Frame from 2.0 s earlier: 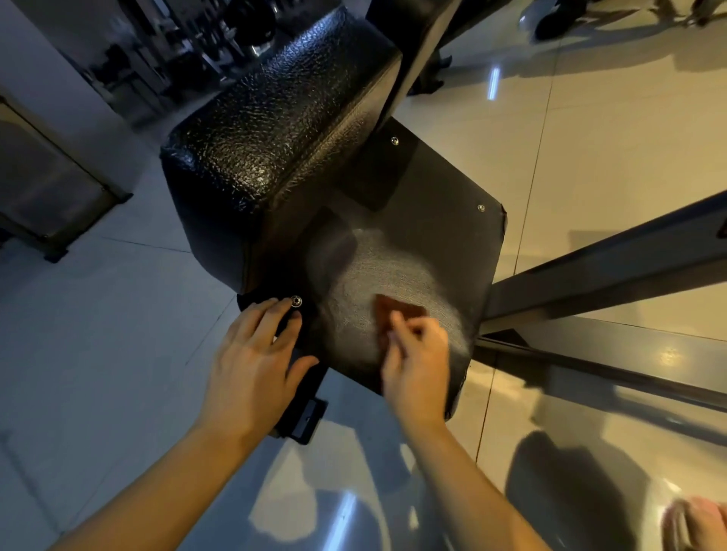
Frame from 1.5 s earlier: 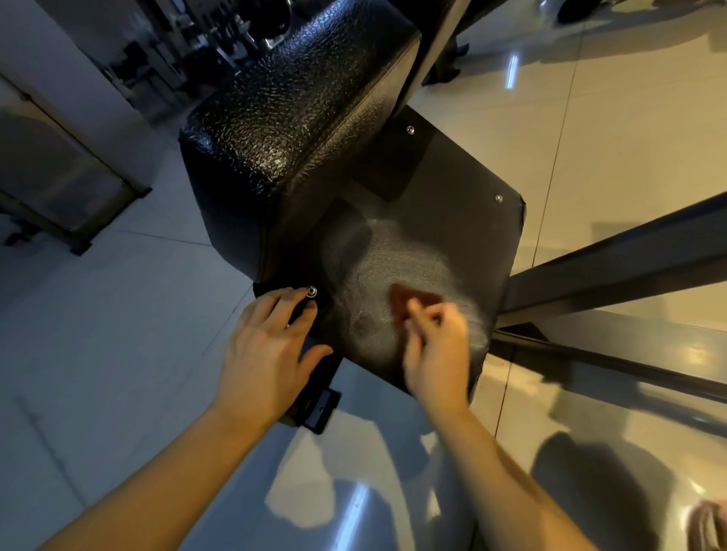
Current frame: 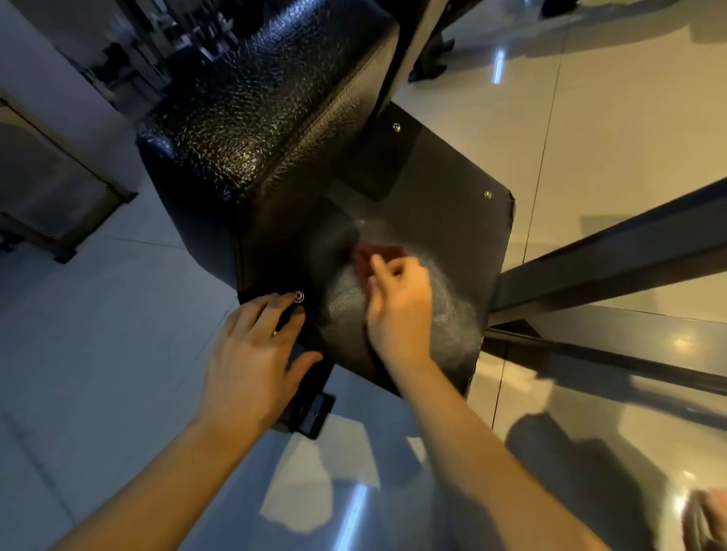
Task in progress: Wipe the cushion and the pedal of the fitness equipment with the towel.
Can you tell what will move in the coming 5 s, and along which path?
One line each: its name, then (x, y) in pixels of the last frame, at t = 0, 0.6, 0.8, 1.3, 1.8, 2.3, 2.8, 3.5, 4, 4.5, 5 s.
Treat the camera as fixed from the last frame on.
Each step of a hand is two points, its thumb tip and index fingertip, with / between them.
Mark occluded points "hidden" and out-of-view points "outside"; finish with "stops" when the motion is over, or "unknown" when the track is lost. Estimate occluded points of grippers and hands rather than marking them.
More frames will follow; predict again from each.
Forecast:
dark reddish-brown towel: (373, 259) (443, 265) (373, 285) (334, 259) (335, 298) (344, 300) (366, 270) (385, 235) (418, 270) (457, 271) (441, 270)
right hand: (381, 276)/(380, 262) (450, 273)/(456, 270) (375, 297)/(369, 291) (334, 283)/(330, 271) (335, 317)/(330, 293) (344, 319)/(344, 298) (357, 287)/(368, 270) (389, 246)/(393, 234) (422, 284)/(426, 276) (462, 282)/(468, 275) (446, 284)/(453, 275)

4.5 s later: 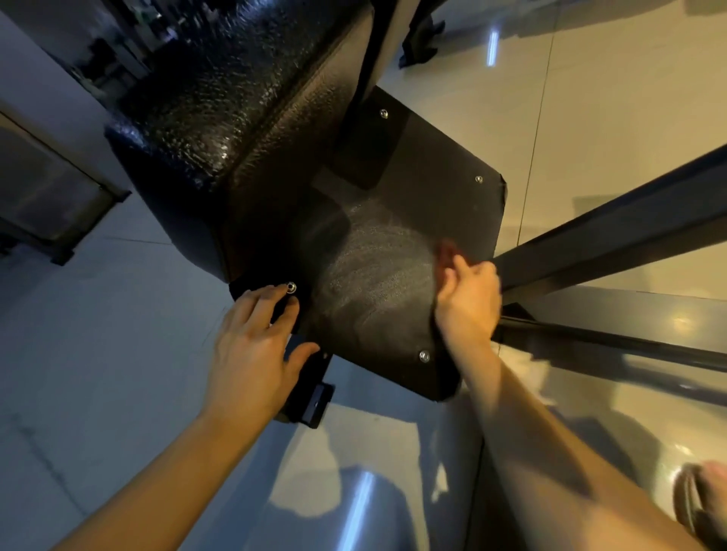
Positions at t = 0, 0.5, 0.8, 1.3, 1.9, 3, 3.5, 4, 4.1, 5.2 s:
dark reddish-brown towel: (449, 257) (432, 256) (330, 287) (344, 249) (409, 216) (451, 280) (454, 295) (441, 263) (384, 248) (453, 284)
right hand: (454, 267)/(460, 260) (438, 270)/(445, 260) (329, 315)/(326, 286) (344, 264)/(338, 242) (413, 229)/(410, 210) (446, 299)/(460, 283) (452, 310)/(465, 296) (422, 287)/(443, 263) (358, 268)/(374, 240) (402, 296)/(445, 278)

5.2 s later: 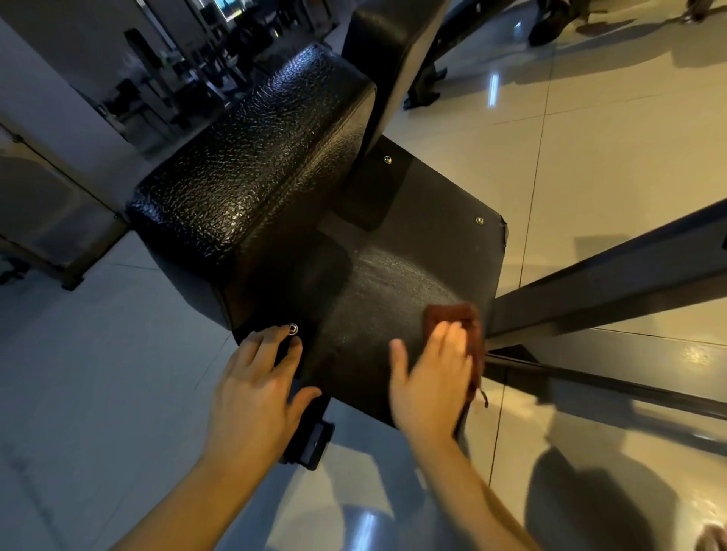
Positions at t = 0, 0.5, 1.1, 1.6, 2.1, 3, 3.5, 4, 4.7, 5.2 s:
dark reddish-brown towel: (454, 327) (444, 314) (372, 307) (342, 329) (374, 365) (412, 337) (404, 323) (463, 333) (431, 268) (439, 270)
right hand: (404, 339)/(447, 320) (408, 330)/(439, 305) (337, 346)/(359, 303) (313, 370)/(317, 330) (340, 411)/(356, 360) (413, 302)/(407, 311) (376, 326)/(408, 313) (435, 348)/(454, 329) (416, 288)/(423, 271) (418, 284)/(429, 271)

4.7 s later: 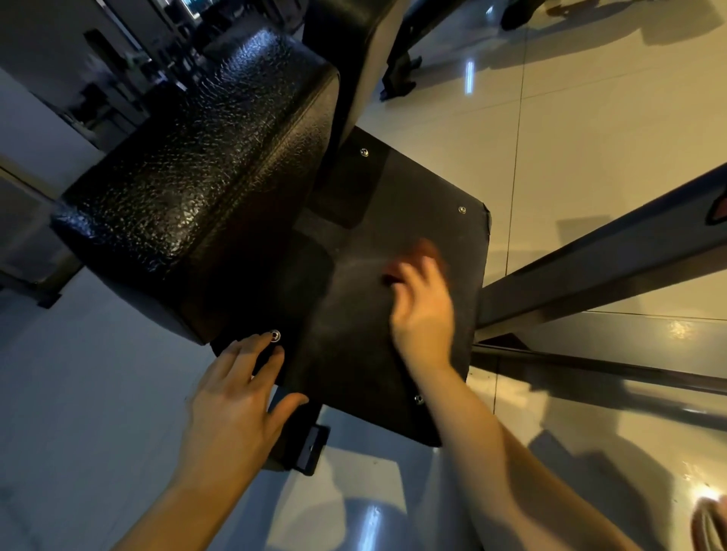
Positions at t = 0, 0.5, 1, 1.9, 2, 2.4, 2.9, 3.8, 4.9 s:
dark reddish-brown towel: (415, 261) (424, 263) (341, 261) (412, 252) (378, 249) (365, 276) (447, 336) (457, 291) (527, 468)
left hand: (293, 402)/(271, 361) (293, 407)/(273, 363) (294, 404)/(273, 362) (296, 404)/(274, 361) (296, 405)/(274, 362) (285, 413)/(275, 363) (286, 465)/(280, 397) (325, 427)/(311, 376) (522, 485)/(502, 450)
right hand: (401, 283)/(407, 265) (403, 279)/(413, 264) (343, 295)/(343, 271) (401, 269)/(405, 253) (370, 273)/(373, 256) (364, 307)/(363, 286) (439, 364)/(444, 347) (456, 301)/(454, 295) (499, 425)/(500, 438)

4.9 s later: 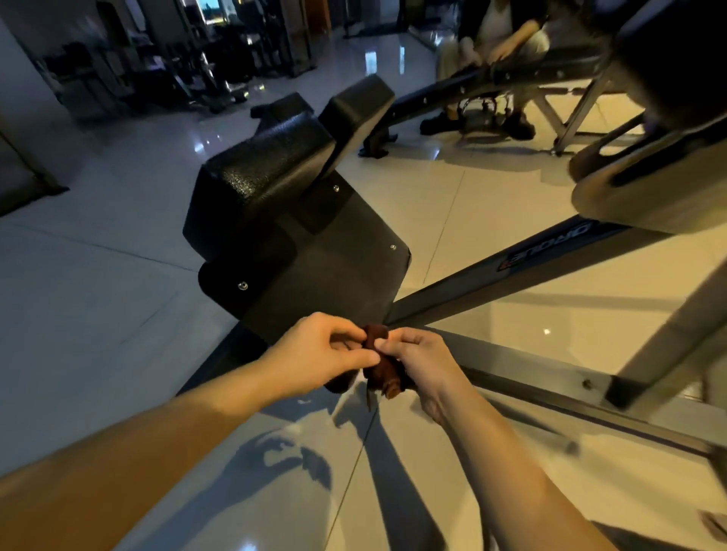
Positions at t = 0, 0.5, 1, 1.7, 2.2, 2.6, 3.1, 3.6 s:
dark reddish-brown towel: (382, 361) (622, 373) outside hidden hidden hidden hidden hidden
left hand: (376, 359)/(371, 347) (600, 340)/(628, 330) outside unknown
right hand: (375, 344)/(373, 350) (621, 338)/(608, 342) unknown

